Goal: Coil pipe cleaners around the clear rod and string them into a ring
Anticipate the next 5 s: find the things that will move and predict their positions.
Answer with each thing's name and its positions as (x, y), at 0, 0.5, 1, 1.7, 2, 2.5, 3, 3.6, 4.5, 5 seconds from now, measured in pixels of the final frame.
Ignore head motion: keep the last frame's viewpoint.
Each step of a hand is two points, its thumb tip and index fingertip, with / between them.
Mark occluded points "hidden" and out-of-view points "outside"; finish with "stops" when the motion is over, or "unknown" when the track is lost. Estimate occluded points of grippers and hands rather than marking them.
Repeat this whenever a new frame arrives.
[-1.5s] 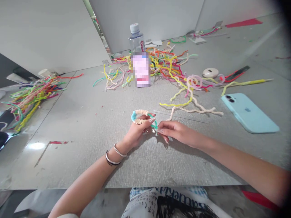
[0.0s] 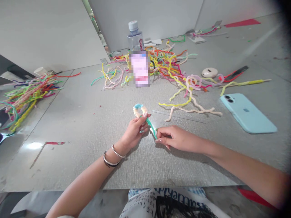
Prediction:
green pipe cleaner strung with cream and blue coils: (142, 113) (142, 113) (140, 113) (138, 113) (146, 117) (162, 133) (163, 131) (164, 137) (161, 151) (160, 147)
left hand: (148, 114)/(151, 119) (147, 113)/(149, 118) (147, 113)/(147, 115) (145, 111)/(144, 114) (151, 117)/(153, 123) (162, 142)/(154, 148) (160, 139)/(153, 145) (165, 141)/(159, 146) (159, 153)/(156, 159) (158, 149)/(153, 155)
right hand: (154, 141)/(162, 144) (156, 147)/(164, 148) (156, 149)/(164, 151) (157, 150)/(165, 151) (158, 149)/(155, 143) (156, 139)/(154, 132) (160, 133)/(161, 134) (161, 134)/(162, 135) (164, 161)/(163, 147) (164, 159)/(163, 141)

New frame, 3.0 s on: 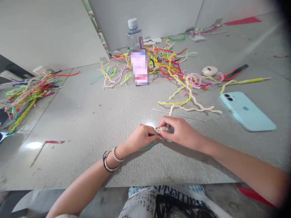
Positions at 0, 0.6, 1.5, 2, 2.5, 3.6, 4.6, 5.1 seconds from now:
green pipe cleaner strung with cream and blue coils: (163, 130) (163, 135) (161, 149) (160, 145) (153, 118) (147, 120) (154, 122) (154, 131)
left hand: (160, 137)/(153, 143) (164, 139)/(159, 144) (158, 151)/(155, 157) (158, 147)/(153, 153) (159, 127)/(153, 136) (156, 121)/(147, 128) (148, 115)/(148, 115) (158, 126)/(155, 119)
right hand: (160, 132)/(161, 132) (161, 132)/(161, 133) (163, 159)/(163, 145) (164, 157)/(163, 140) (153, 139)/(156, 137) (152, 140)/(165, 148) (164, 126)/(173, 136) (158, 129)/(163, 131)

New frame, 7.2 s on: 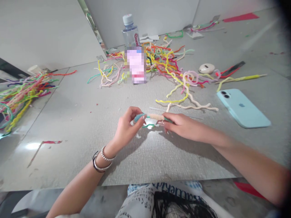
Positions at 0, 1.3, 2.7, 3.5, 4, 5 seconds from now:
green pipe cleaner strung with cream and blue coils: (150, 119) (146, 126) (148, 128) (148, 120) (149, 121) (150, 127)
left hand: (145, 116)/(141, 115) (152, 124)/(149, 125) (150, 118)/(146, 115) (157, 127)/(151, 113) (157, 131)/(150, 128) (144, 115)/(148, 126)
right hand: (160, 122)/(164, 128) (168, 114)/(173, 122) (153, 133)/(156, 132) (157, 126)/(157, 128) (157, 128)/(162, 131) (158, 131)/(163, 133)

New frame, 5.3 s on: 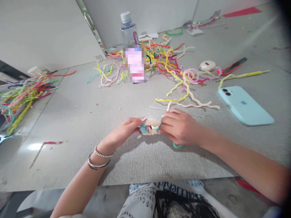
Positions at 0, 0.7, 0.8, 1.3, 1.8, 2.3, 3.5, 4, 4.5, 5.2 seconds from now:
left hand: (147, 119)/(149, 130) (149, 123)/(150, 133) (149, 125)/(151, 133) (152, 130)/(153, 133) (149, 126)/(149, 127) (149, 126)/(151, 125) (147, 130)/(148, 129) (147, 128)/(149, 127) (147, 127)/(149, 126) (145, 126)/(152, 120)
right hand: (160, 128)/(164, 131) (160, 129)/(165, 131) (161, 128)/(165, 131) (160, 130)/(165, 132) (160, 130)/(165, 132) (160, 129)/(164, 132) (159, 134)/(163, 135) (158, 135)/(162, 135) stops

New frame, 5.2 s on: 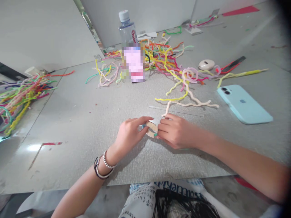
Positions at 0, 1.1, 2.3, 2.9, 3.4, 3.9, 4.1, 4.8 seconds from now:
green pipe cleaner strung with cream and blue coils: (151, 129) (151, 119) (152, 120) (153, 122) (153, 122) (152, 122) (152, 123) (152, 120)
left hand: (145, 126)/(152, 119) (158, 127)/(153, 127) (149, 118)/(152, 128) (148, 122)/(158, 130) (149, 121)/(158, 129) (151, 124)/(155, 134) (152, 129)/(157, 134) (157, 129)/(159, 127)
right hand: (158, 135)/(162, 135) (159, 126)/(163, 129) stops

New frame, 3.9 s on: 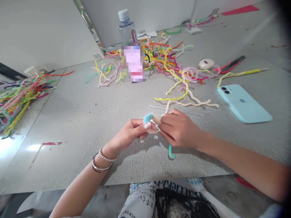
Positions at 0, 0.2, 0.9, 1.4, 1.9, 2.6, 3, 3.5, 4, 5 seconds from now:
left hand: (151, 124)/(155, 134) (152, 128)/(157, 134) (156, 128)/(158, 127) (159, 129)/(154, 126) (156, 126)/(152, 125) (151, 127)/(155, 127) (152, 126)/(154, 127) (161, 133)/(151, 131) (159, 129)/(148, 138) (155, 125)/(147, 130)

